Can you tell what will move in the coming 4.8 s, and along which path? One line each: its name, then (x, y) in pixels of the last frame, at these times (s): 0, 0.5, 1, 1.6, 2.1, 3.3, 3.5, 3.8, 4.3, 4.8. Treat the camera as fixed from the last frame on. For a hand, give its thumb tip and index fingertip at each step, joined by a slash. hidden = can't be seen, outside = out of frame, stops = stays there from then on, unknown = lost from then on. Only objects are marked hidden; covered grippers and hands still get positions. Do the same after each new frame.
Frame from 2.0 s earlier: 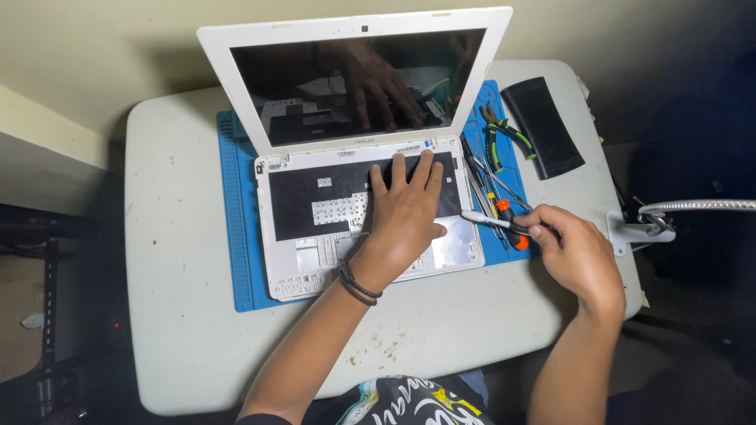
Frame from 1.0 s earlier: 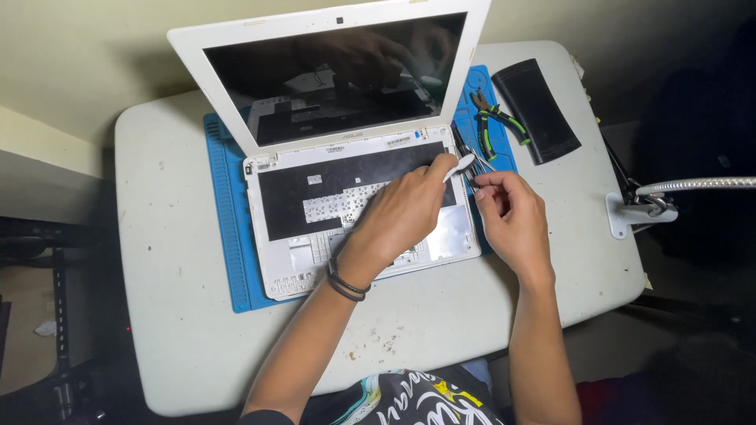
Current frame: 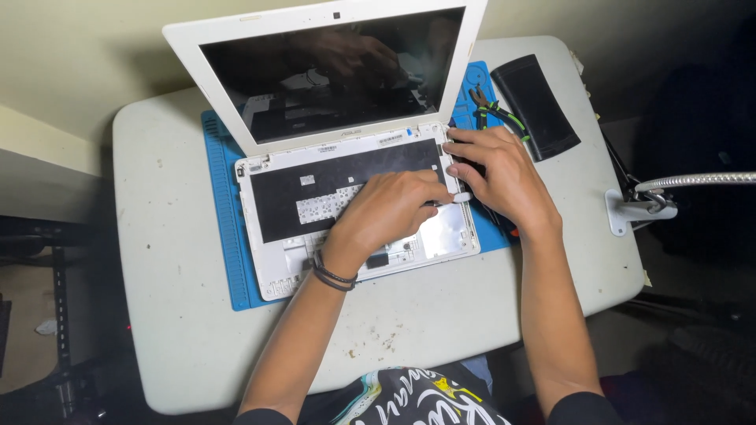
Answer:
white and black toothbrush: (446, 201) (457, 195) (463, 196) (470, 233) (469, 232) (463, 235) (457, 221) (452, 186) (444, 171) (427, 173)
left hand: (432, 209)/(445, 207) (440, 208)/(455, 202) (448, 206)/(458, 208) (454, 238)/(470, 235) (454, 238)/(467, 235) (449, 238)/(464, 234) (444, 226)/(457, 224) (431, 201)/(447, 200) (425, 183)/(440, 181) (427, 182)/(433, 170)
right hand: (451, 167)/(444, 149) (466, 164)/(452, 149) (461, 164)/(452, 149) (462, 163)/(452, 151) (460, 162)/(452, 151) (459, 163)/(451, 154) (460, 164)/(451, 153) (459, 163)/(450, 154) (472, 154)/(446, 153) (487, 146)/(457, 136)

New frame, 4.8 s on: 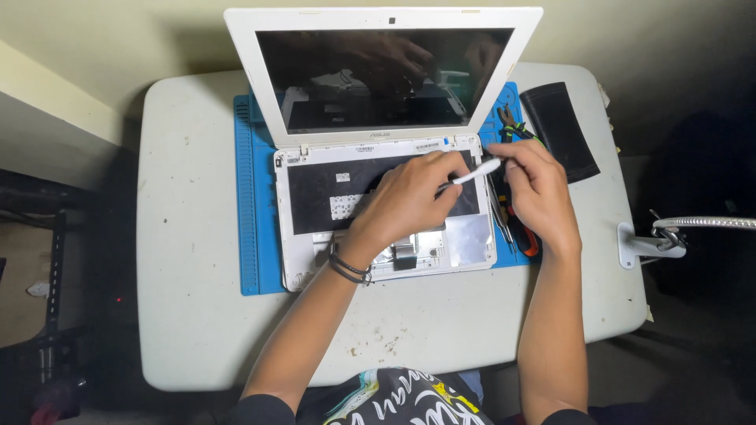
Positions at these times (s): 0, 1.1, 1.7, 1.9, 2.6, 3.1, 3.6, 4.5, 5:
white and black toothbrush: (458, 181) (445, 162) (432, 153) (415, 154) (360, 154) (347, 151) (329, 154) stops
left hand: (457, 189)/(464, 179) (392, 221)/(384, 205) (373, 220)/(351, 179) stops
right hand: (517, 162)/(490, 149) (468, 172)/(464, 165) (459, 159)/(458, 159) (441, 158)/(441, 159) (389, 155)/(390, 157) (373, 151)/(375, 155) (355, 148)/(357, 155) (363, 152)/(364, 158) (356, 154)/(360, 157)

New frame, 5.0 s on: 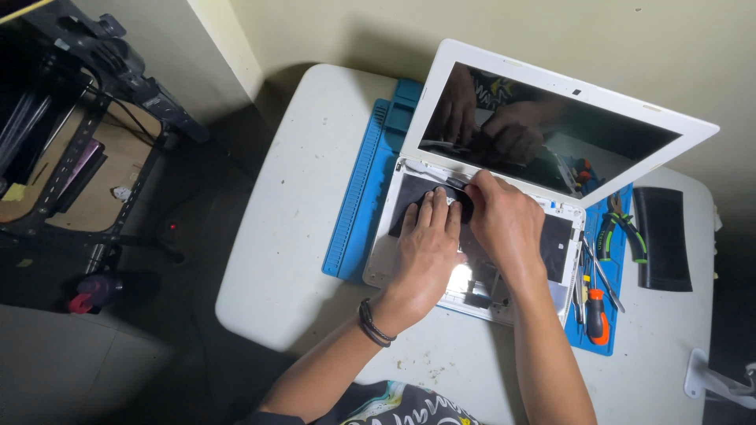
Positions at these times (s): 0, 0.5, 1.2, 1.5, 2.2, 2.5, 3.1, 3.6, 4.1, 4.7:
white and black toothbrush: (446, 181) (452, 179) (571, 226) (552, 230) (584, 249) (600, 256) (602, 251) (569, 270) (581, 268) (601, 259)
left hand: (462, 257)/(456, 206) (462, 257)/(456, 205) (462, 259)/(455, 203) (458, 258)/(455, 208) (455, 257)/(456, 205) (454, 257)/(454, 205) (500, 266)/(507, 217) (502, 262)/(506, 217) (480, 259)/(499, 215) (481, 260)/(501, 216)
right hand: (472, 189)/(474, 194) (479, 190)/(477, 195) (602, 244)/(601, 251) (577, 250)/(571, 255) (606, 272)/(602, 279) (624, 282)/(619, 288) (626, 278)/(620, 284) (598, 291)/(594, 301) (607, 295)/(602, 299) (625, 287)/(621, 291)

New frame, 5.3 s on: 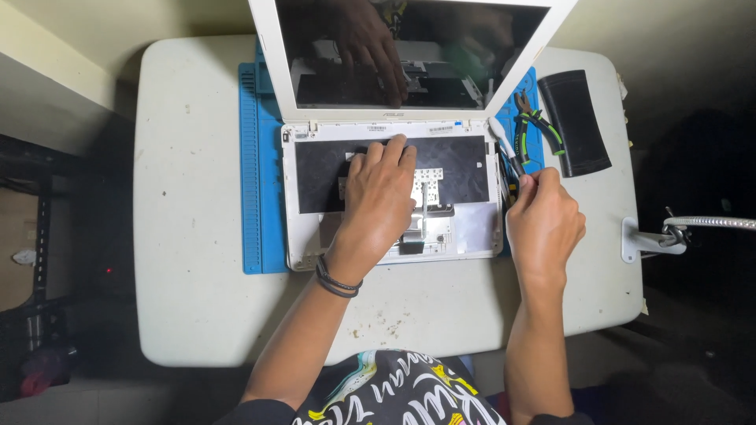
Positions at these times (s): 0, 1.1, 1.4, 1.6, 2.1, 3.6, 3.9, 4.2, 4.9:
white and black toothbrush: (513, 158) (380, 129) (397, 130) (382, 129) (450, 130) (494, 133) (344, 130) (430, 128) (340, 130)
white laptop keyboard panel with black backing: (392, 192) (393, 214) (386, 209) (390, 210) (390, 208) (391, 212) stops
left hand: (403, 205)/(409, 153) (405, 223)/(408, 173) (396, 221)/(398, 168) (400, 221)/(402, 169) (396, 220)/(403, 168) (396, 223)/(402, 168) (396, 222)/(397, 175) (395, 224)/(400, 169) (399, 223)/(393, 189)
right hand: (531, 181)/(530, 189) (411, 126)/(414, 128) (431, 127)/(432, 131) (418, 127)/(417, 128) (486, 133)/(483, 136) (528, 135)/(526, 142) (375, 127)/(376, 129) (459, 128)/(457, 131) (368, 118)/(374, 125)

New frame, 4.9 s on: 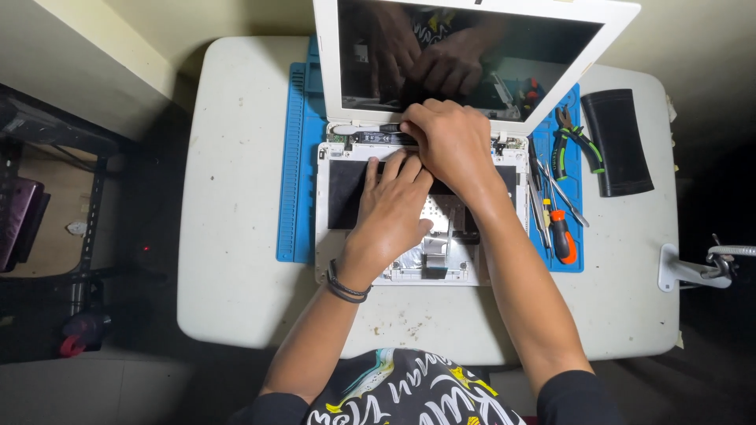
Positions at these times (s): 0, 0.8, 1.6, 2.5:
white and black toothbrush: (380, 129) (551, 149) (536, 158) (535, 189)
left hand: (428, 224)/(426, 190) (426, 219)/(438, 173) (437, 244)/(437, 223) (416, 170)/(422, 146)
right hand: (409, 119)/(414, 126) (590, 160)/(581, 169) (565, 169)/(558, 176) (545, 201)/(546, 210)

